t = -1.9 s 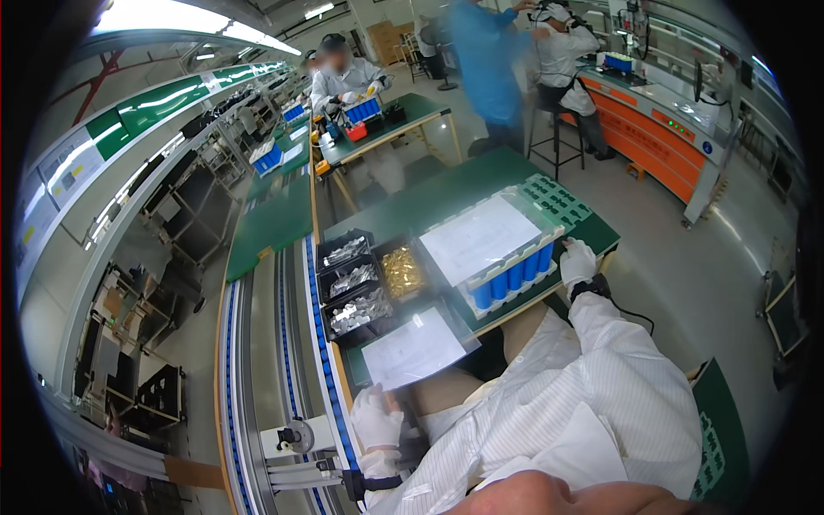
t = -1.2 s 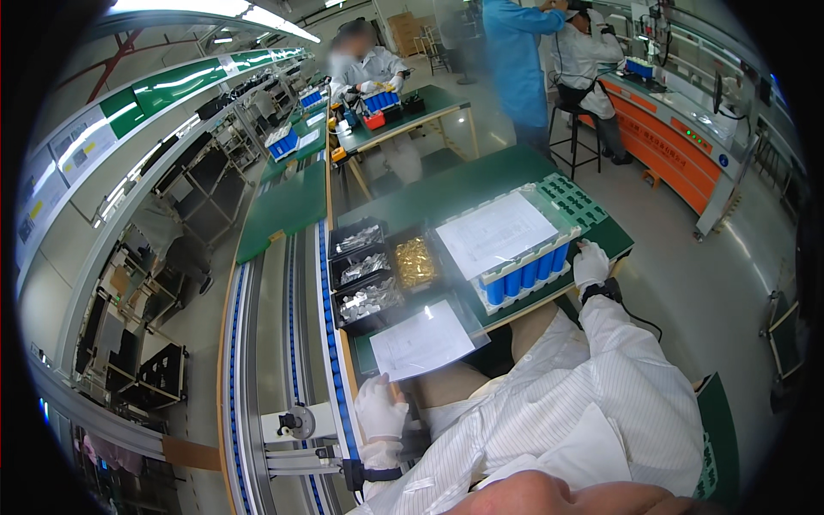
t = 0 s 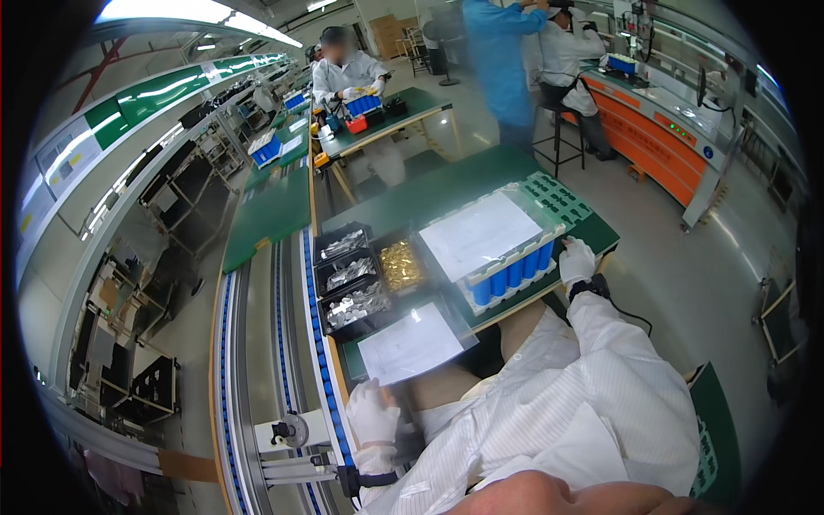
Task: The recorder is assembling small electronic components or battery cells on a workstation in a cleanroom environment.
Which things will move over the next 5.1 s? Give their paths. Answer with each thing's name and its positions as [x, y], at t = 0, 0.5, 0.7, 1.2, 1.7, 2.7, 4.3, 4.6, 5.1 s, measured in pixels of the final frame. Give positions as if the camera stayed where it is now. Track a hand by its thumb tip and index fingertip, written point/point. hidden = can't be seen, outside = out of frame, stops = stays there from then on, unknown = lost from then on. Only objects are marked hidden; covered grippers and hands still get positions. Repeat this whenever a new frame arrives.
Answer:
right hand: [566, 251]/[565, 242] [566, 251]/[565, 243] [566, 252]/[565, 242] [566, 251]/[564, 243] [567, 250]/[566, 241] [565, 235]/[566, 234] [575, 249]/[580, 247] [546, 185]/[546, 179] [454, 211]/[461, 207]

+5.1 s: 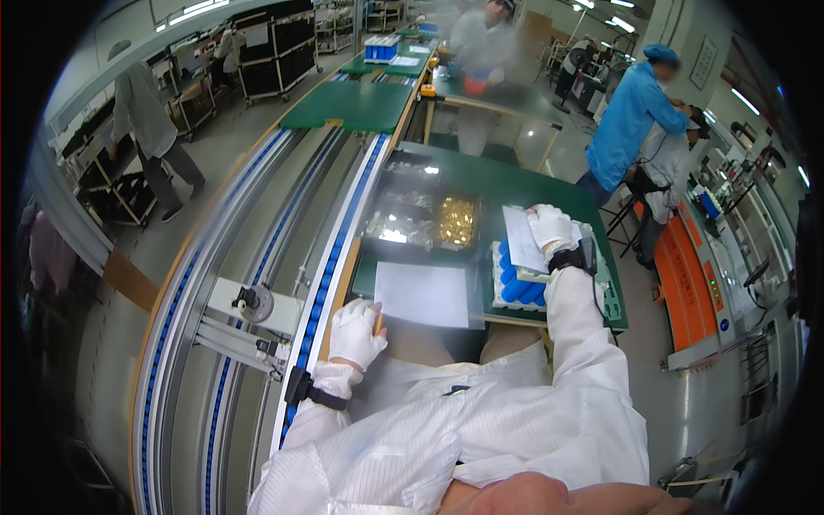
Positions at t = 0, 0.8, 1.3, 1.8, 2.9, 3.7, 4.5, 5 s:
right hand: [529, 210]/[534, 211] [532, 208]/[536, 209] [537, 213]/[538, 214] [533, 211]/[535, 212] [525, 212]/[527, 212] [526, 209]/[528, 210] [523, 205]/[523, 205] [608, 303]/[610, 314]

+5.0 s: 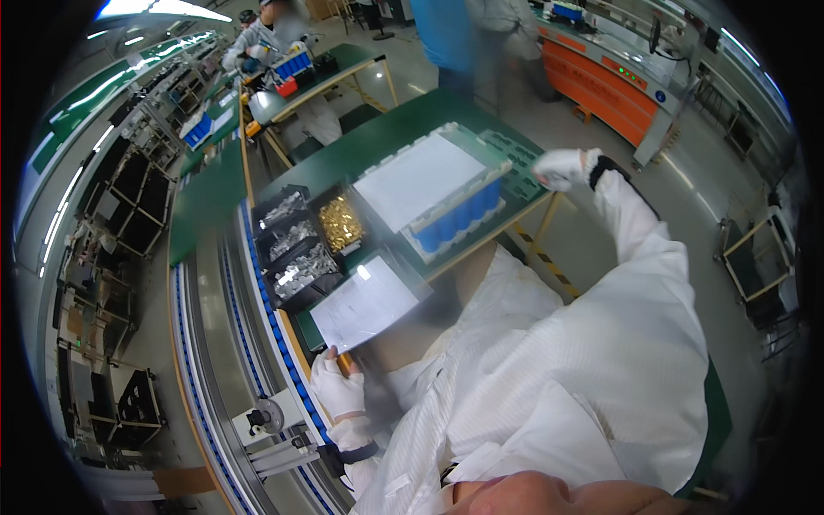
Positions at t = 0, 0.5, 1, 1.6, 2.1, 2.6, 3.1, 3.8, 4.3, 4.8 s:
right hand: [531, 173]/[543, 180] [590, 311]/[595, 311] [565, 268]/[567, 277] [564, 173]/[563, 178] [565, 166]/[554, 183] stops

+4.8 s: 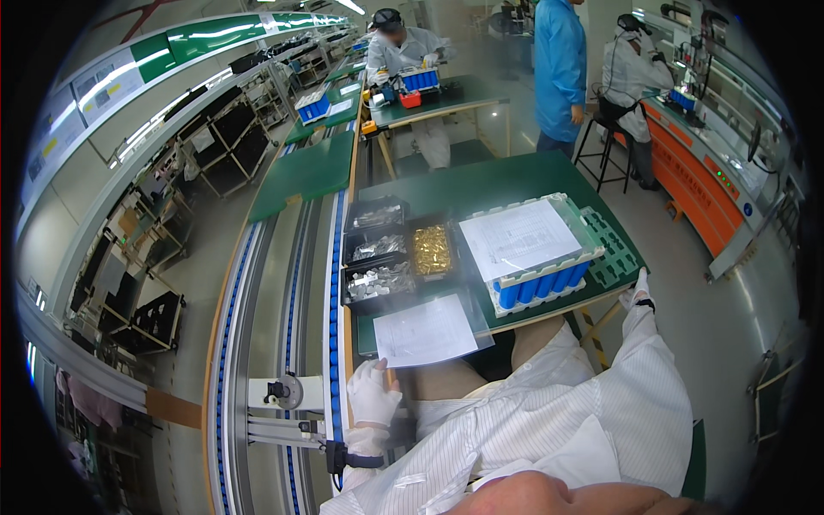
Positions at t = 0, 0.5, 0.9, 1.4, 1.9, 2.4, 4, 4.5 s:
left hand: [394, 384]/[383, 361] [394, 386]/[384, 364] [390, 387]/[382, 362] [385, 387]/[380, 363] [386, 389]/[379, 363] [385, 390]/[378, 364] [417, 360]/[408, 336] [469, 335]/[451, 312]
right hand: [643, 264]/[629, 278] [642, 264]/[628, 278] [647, 262]/[636, 282] [649, 268]/[638, 276] [647, 267]/[636, 275] [643, 268]/[629, 270] [550, 224]/[555, 219] [556, 227]/[558, 220]

